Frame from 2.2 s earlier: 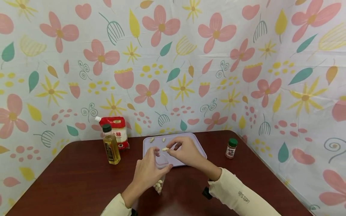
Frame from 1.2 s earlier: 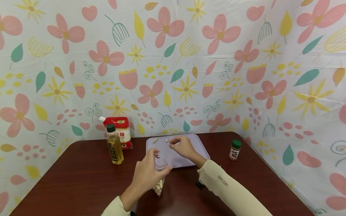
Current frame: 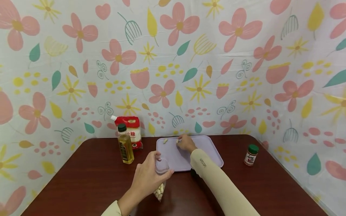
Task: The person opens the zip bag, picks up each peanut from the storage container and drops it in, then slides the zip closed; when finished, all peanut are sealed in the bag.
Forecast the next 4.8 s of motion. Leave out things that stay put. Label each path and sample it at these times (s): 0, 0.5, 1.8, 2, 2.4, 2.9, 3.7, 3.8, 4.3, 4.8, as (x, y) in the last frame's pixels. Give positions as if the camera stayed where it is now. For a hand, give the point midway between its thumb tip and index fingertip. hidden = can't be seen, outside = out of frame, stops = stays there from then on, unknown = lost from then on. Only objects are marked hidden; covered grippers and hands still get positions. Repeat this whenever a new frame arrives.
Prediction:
pale peanut: (177, 141) (176, 141) (180, 142) (179, 142) (174, 144) (166, 152) hidden hidden hidden hidden
right hand: (183, 142) (182, 141) (186, 143) (185, 143) (179, 145) (172, 152) (172, 145) (172, 143) (172, 137) (172, 140)

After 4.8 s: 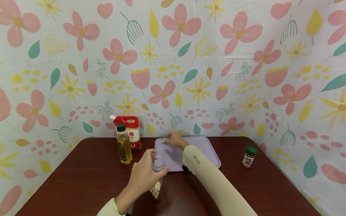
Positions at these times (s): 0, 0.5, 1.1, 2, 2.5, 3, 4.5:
clear zip bag: (157, 181) (153, 181) (152, 182) (157, 182) (161, 180) (163, 180) (171, 176)
pale peanut: (164, 141) (164, 140) (166, 143) (171, 142) (170, 143) hidden hidden
right hand: (171, 141) (170, 141) (173, 145) (176, 143) (174, 145) (175, 155) (187, 162)

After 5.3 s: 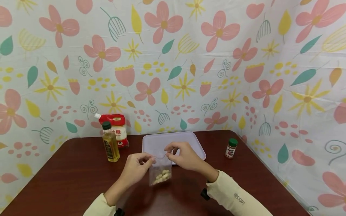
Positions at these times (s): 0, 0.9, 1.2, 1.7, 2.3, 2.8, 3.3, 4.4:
clear zip bag: (160, 171) (158, 172) (158, 171) (158, 170) (158, 168) (159, 168) (160, 168) (137, 173)
left hand: (161, 159) (162, 158) (162, 159) (162, 157) (160, 157) (159, 157) (160, 155) (134, 159)
right hand: (171, 153) (162, 158) (162, 159) (163, 157) (172, 156) (178, 155) (181, 155) (156, 161)

